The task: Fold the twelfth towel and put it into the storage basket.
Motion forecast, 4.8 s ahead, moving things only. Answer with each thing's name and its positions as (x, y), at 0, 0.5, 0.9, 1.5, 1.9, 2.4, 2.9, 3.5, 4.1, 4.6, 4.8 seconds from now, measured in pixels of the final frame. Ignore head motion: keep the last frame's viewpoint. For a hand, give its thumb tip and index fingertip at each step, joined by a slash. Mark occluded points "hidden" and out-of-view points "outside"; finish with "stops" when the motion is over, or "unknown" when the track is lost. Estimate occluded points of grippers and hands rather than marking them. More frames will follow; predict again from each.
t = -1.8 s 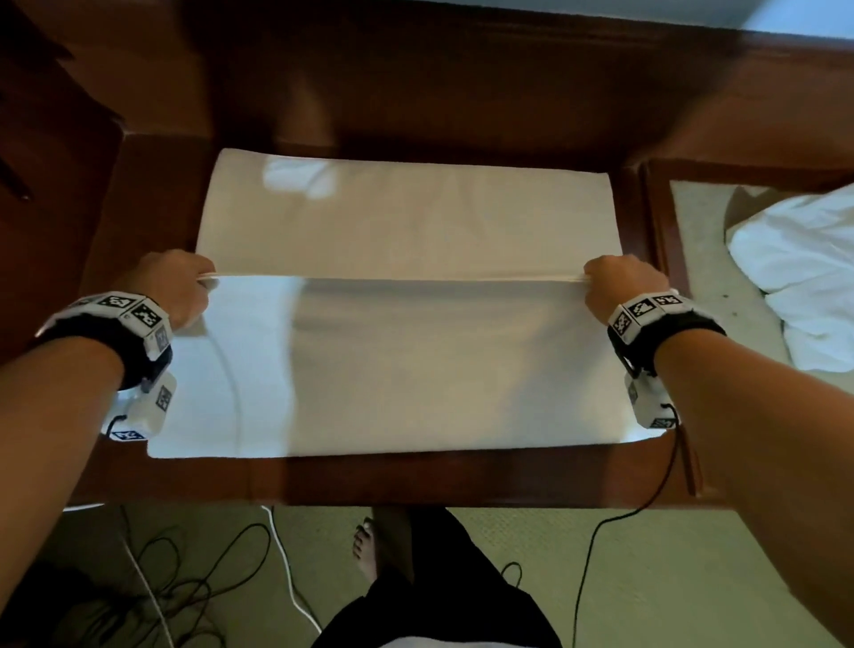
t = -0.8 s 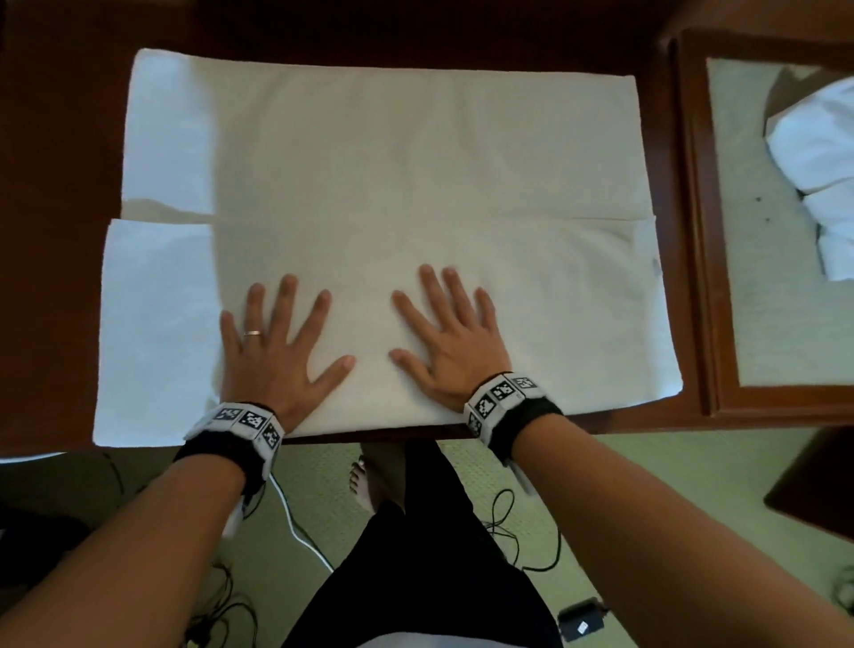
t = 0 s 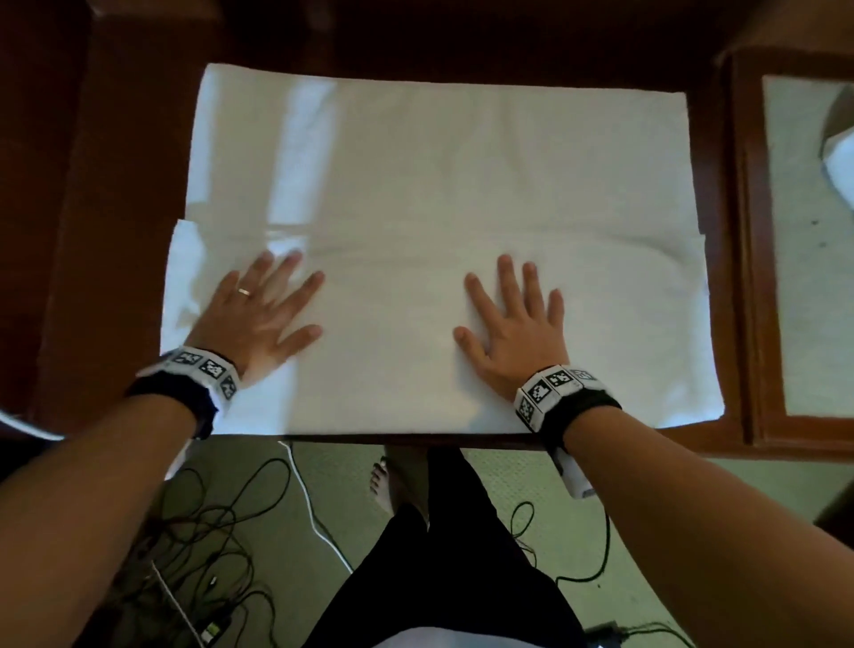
white hotel towel: (443, 254) (418, 255) (436, 275) (440, 290) (440, 290) (439, 279) (450, 284) (453, 317) (436, 332) (431, 288) (430, 285)
left hand: (312, 325)/(312, 271) (354, 323)/(323, 265) (368, 401)/(343, 336) (332, 366)/(315, 341) (339, 207)/(320, 199) (360, 151)/(355, 97) (352, 120)/(339, 106) (269, 240)/(253, 224) (327, 418)/(339, 368) (324, 393)/(350, 340) (332, 385)/(351, 337)
right hand: (464, 329)/(476, 278) (470, 336)/(483, 284) (631, 406)/(662, 370) (573, 371)/(578, 345) (570, 215)/(568, 204) (575, 154)/(567, 103) (588, 126)/(588, 114) (669, 248)/(674, 232) (643, 426)/(623, 374) (660, 393)/(629, 332) (664, 383)/(650, 323)

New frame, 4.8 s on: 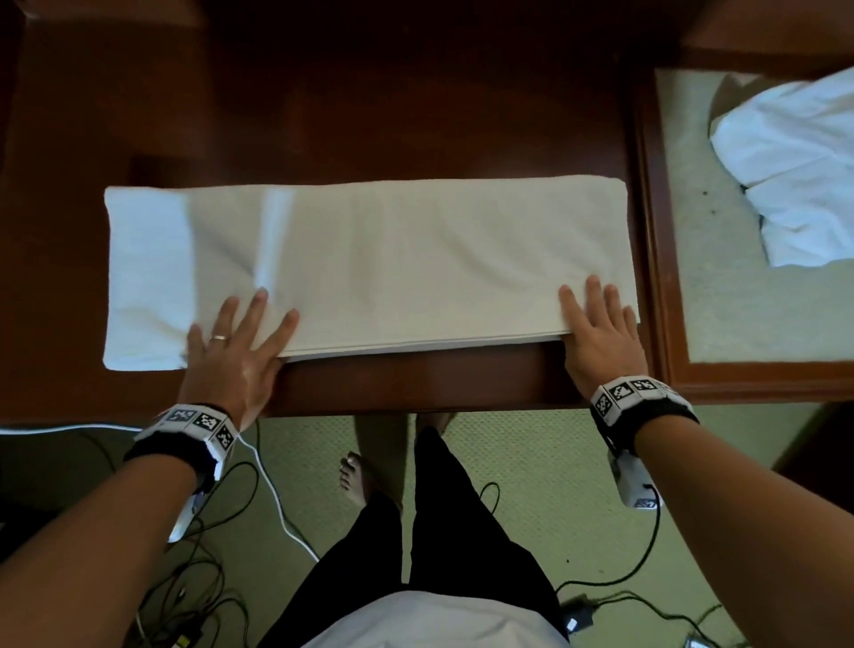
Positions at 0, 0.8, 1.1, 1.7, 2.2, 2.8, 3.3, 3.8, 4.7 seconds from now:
white hotel towel: (371, 267) (395, 275) (386, 277) (381, 282) (357, 275) (343, 267) (353, 277) (472, 213) (445, 245)
left hand: (276, 362)/(291, 315) (137, 406)/(162, 350) (242, 341)/(235, 294) (298, 312)/(271, 261) (373, 292)/(354, 238) (387, 287)/(361, 235) (389, 286)/(365, 233) (331, 288)/(316, 281) (289, 292)/(328, 258)
right hand: (584, 341)/(568, 288) (473, 363)/(450, 330) (376, 326)/(381, 283) (341, 307)/(346, 261) (471, 257)/(484, 215) (605, 295)/(613, 271) (577, 280)/(591, 278) (743, 47)/(750, 33) (397, 342)/(410, 309)

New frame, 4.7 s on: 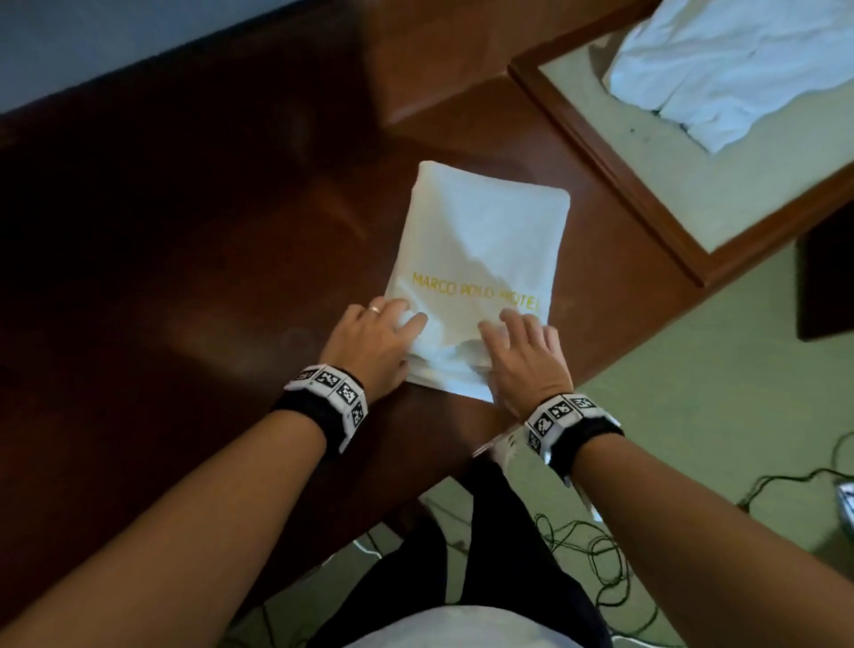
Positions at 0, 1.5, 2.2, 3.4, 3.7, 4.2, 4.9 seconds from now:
white hotel towel: (476, 274) (482, 290) (486, 295) (498, 317) (594, 255) outside outside
left hand: (393, 377)/(407, 332) (447, 370)/(429, 351) (463, 266)/(442, 209) (482, 343)/(445, 323) (581, 285)/(520, 240) outside outside
right hand: (496, 366)/(492, 335) (540, 357)/(546, 357) (492, 263)/(491, 225) (536, 326)/(564, 322) (634, 264)/(666, 261) outside outside

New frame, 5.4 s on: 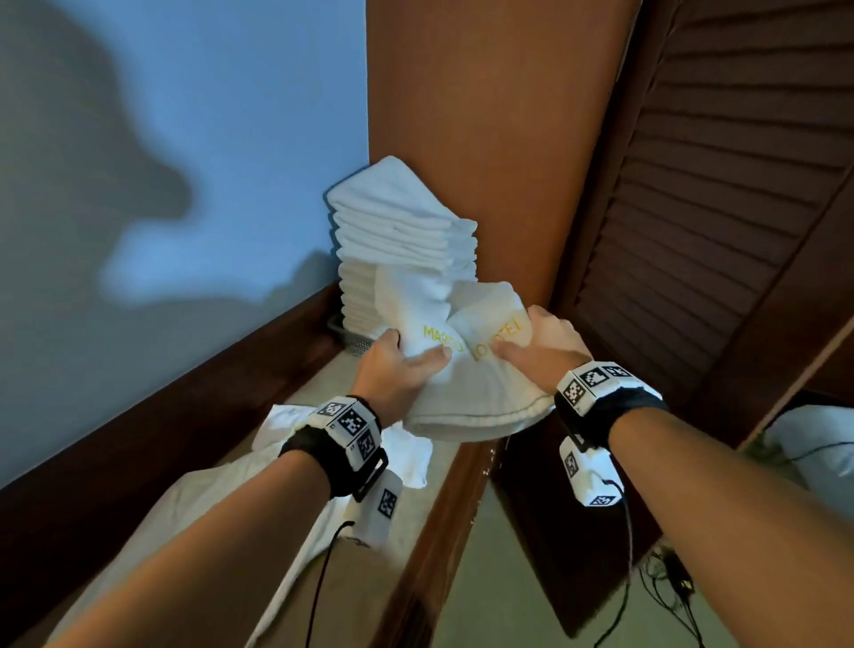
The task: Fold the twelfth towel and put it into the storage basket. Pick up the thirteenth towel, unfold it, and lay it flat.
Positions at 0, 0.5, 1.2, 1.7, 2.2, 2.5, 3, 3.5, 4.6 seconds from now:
white hotel towel: (460, 350) (453, 203) (402, 173) (403, 186) (399, 196) (389, 206) (371, 180) stops
white hotel towel: (233, 501) (233, 501) (233, 501) (233, 501) (233, 501) (233, 501) (233, 501) (233, 501) (259, 566)
left hand: (451, 348)/(429, 351) (465, 206)/(448, 208) (428, 180)/(416, 188) (414, 179)/(394, 203) (396, 184)/(365, 171) (385, 201)/(356, 193) (376, 198)/(349, 190) (302, 325)/(286, 333) (230, 492)/(231, 496)
right hand: (492, 343)/(523, 335) (483, 194)/(499, 186) (433, 164)/(439, 154) (443, 192)/(446, 188) (409, 203)/(400, 191) (401, 216)/(393, 204) (409, 196)/(412, 205) (382, 282)/(386, 289) (305, 440)/(300, 434)

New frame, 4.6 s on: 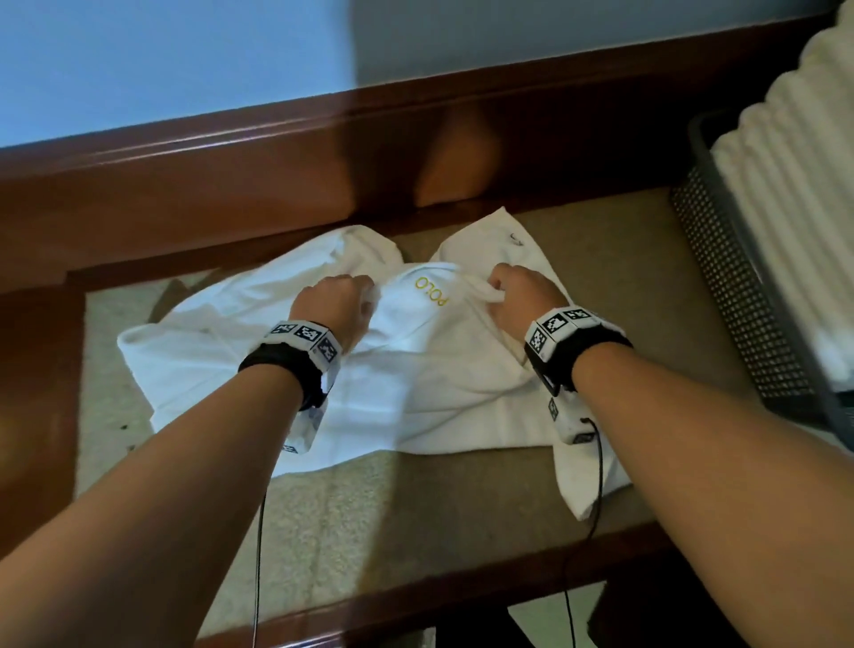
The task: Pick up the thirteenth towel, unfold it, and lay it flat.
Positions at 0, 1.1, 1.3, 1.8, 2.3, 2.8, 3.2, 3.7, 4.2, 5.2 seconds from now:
white hotel towel: (380, 361) hidden hidden outside hidden hidden hidden hidden hidden hidden

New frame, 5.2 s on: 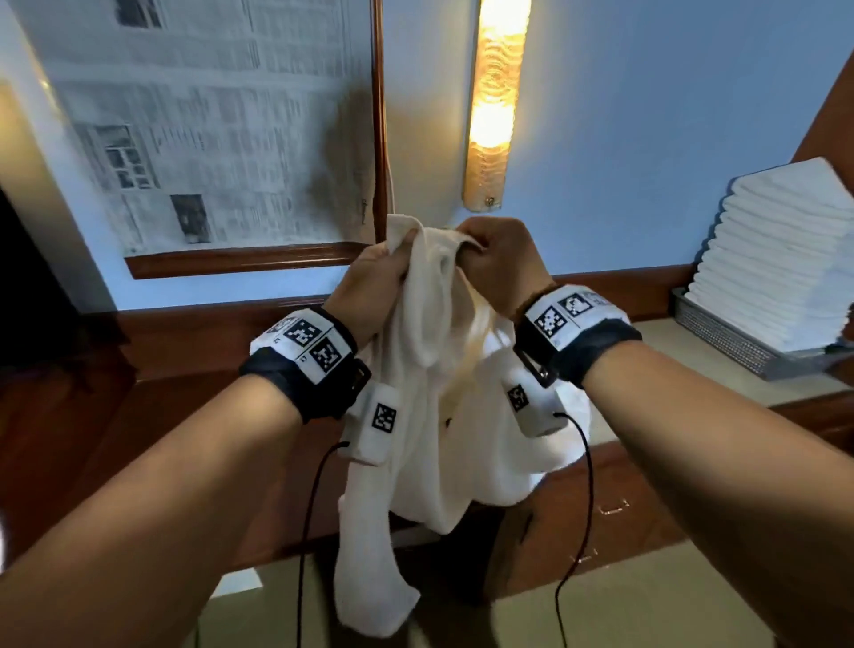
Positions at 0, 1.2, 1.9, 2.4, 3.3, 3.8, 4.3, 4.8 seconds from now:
white hotel towel: (440, 408) (319, 536) (345, 530) (329, 522) (251, 458) (259, 425) (250, 452) (284, 475)
left hand: (418, 224)/(441, 259) (276, 276)/(300, 319) (339, 300)/(353, 345) (299, 278)/(310, 328) (145, 104)/(139, 105) outside/(215, 29) (203, 90)/(186, 84) (244, 165)/(287, 198)
right hand: (452, 244)/(456, 267) (351, 384)/(364, 401) (371, 338)/(361, 349) (467, 365)/(452, 376) (186, 13)/(207, 53) outside (147, 36)/(128, 85) (217, 110)/(264, 144)

